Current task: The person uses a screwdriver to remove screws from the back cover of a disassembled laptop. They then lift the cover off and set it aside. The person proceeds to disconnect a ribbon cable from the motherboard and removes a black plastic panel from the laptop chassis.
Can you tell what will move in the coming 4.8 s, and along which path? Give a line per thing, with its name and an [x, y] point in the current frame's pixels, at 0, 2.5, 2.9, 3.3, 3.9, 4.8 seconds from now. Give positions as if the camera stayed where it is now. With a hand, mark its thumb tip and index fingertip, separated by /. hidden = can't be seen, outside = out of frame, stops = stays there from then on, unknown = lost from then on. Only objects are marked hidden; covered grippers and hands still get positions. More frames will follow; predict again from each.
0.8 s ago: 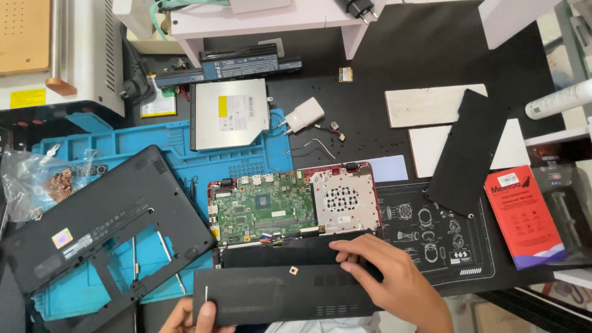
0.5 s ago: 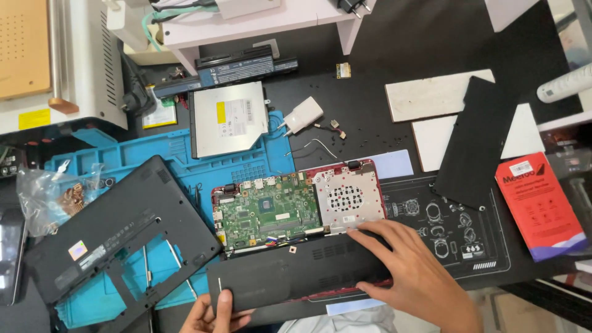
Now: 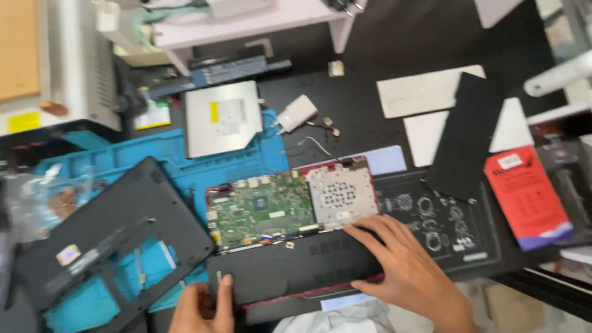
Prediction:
black vented cover panel: [296, 265] hidden [270, 184] [232, 169] [261, 185] [268, 187]
plain black plastic panel: [468, 139] [473, 112] [461, 109] [461, 117] [451, 124] [451, 124]
right hand: [354, 284]/[344, 224] [411, 159]/[493, 127] [427, 162]/[499, 125] [429, 160]/[495, 127] [350, 162]/[350, 145] [356, 165]/[357, 151]

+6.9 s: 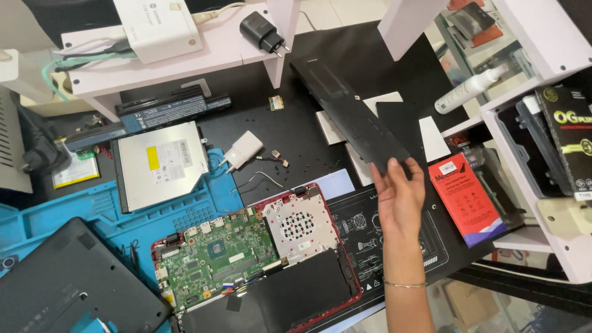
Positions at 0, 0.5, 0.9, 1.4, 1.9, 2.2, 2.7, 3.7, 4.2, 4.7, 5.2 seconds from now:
black vented cover panel: [350, 113] [328, 110] [319, 111] stops
black laptop bottom case: [51, 301] [51, 301] [46, 307] [43, 311] [45, 311] [112, 298] [211, 273] [18, 311] [13, 314] stops
thin white and black antenna wire: [260, 173] [260, 173] [260, 173] [260, 173] [260, 173] [260, 173] [260, 173] [258, 176] [274, 189] [289, 201] [288, 200]
right hand: [396, 163]/[405, 158] [377, 172]/[379, 156] [374, 178]/[372, 161] [369, 184]/[369, 167] [371, 184]/[370, 170] [369, 187]/[368, 172] [361, 193]/[357, 178] [306, 189]/[283, 180] [305, 190]/[287, 187] [325, 198]/[292, 196] [309, 188]/[295, 182]

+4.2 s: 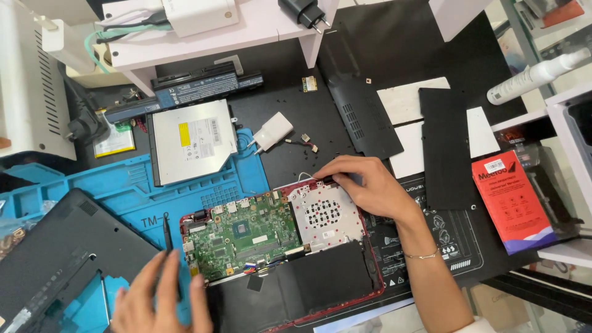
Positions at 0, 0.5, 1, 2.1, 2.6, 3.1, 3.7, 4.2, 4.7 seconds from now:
thin white and black antenna wire: [304, 174] [319, 187] [318, 185] [315, 186] [306, 182] [303, 179] [304, 180] [301, 173] [306, 175]
left hand: [196, 280]/[172, 255] [318, 205]/[316, 190] [317, 213]/[318, 195] [312, 207]/[311, 195] [296, 182]/[293, 177] [293, 181]/[291, 177] [294, 180]/[293, 174] [288, 169]/[288, 165] [296, 174]/[296, 174]
right hand: [337, 178]/[319, 173] [357, 187]/[323, 183] [341, 176]/[327, 168] [324, 183]/[321, 174] stops

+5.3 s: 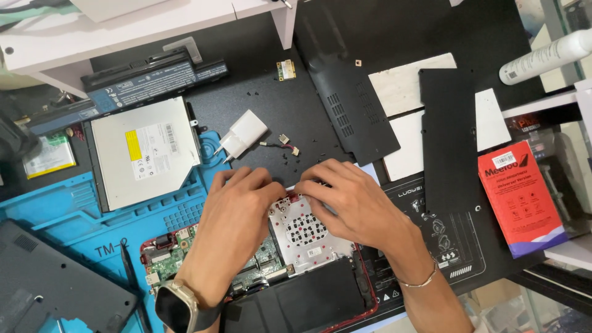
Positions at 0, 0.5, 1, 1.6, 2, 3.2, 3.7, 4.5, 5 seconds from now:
thin white and black antenna wire: [289, 189] [282, 192] [280, 194] [276, 195] [279, 194] [279, 195] [273, 195] [266, 194] [262, 196]
left hand: [265, 208]/[281, 198] [258, 198]/[271, 195] [253, 214]/[273, 201] [257, 200]/[265, 194] [252, 212]/[270, 203] [246, 211]/[272, 203] [239, 210]/[260, 198] [229, 214]/[254, 203] [224, 207]/[250, 201]
right hand: [311, 203]/[301, 191] [309, 204]/[294, 190] [307, 205]/[289, 194] [305, 206]/[289, 194] [304, 204]/[287, 193] [304, 202]/[293, 196] [299, 205]/[284, 195] [283, 212]/[271, 201] [281, 211]/[269, 201]

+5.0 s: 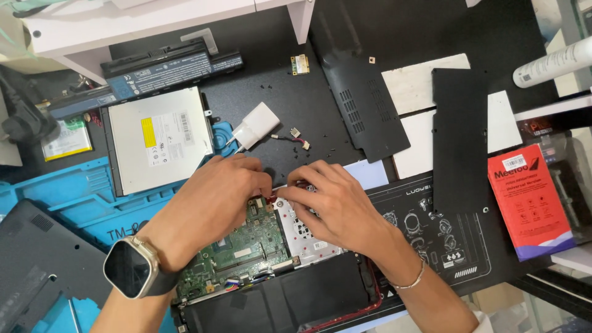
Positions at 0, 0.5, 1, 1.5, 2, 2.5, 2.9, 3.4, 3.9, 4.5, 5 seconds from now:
thin white and black antenna wire: [276, 190] [267, 195] [272, 193] [272, 189] [273, 191] [266, 192] [257, 195] [247, 201] [239, 200] [242, 202] [250, 204]
left hand: [238, 198]/[263, 194] [247, 198]/[259, 195] [237, 204]/[261, 198] [238, 201]/[261, 196] [238, 201]/[256, 195] [240, 198]/[254, 195] [221, 209]/[248, 198] [209, 219]/[228, 207] [202, 212]/[211, 192] [225, 202]/[221, 199] [242, 218]/[236, 212]
right hand: [294, 205]/[282, 195] [297, 204]/[284, 192] [298, 204]/[285, 197] [299, 204]/[282, 195] [294, 213]/[275, 199] [296, 209]/[274, 197] [289, 211]/[265, 194] [266, 217]/[261, 198] stops

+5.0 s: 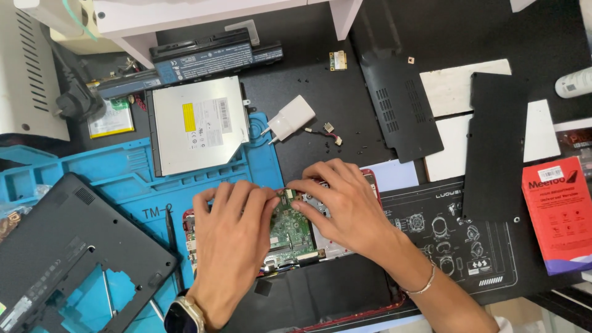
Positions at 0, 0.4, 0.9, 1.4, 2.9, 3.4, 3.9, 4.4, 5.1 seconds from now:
thin white and black antenna wire: [282, 191] [285, 204] [285, 204] [275, 188] [283, 190] stops
left hand: [274, 203]/[269, 197] [277, 231]/[282, 210] [283, 227]/[281, 213] [269, 271]/[266, 255] [269, 289]/[270, 269] [270, 289]/[271, 269] [270, 289]/[271, 270] [268, 290]/[268, 273] [267, 290]/[266, 271]
right hand: [295, 205]/[293, 187] [302, 202]/[291, 186] [303, 203]/[291, 185] [299, 204]/[292, 187] [334, 194]/[325, 177] stops

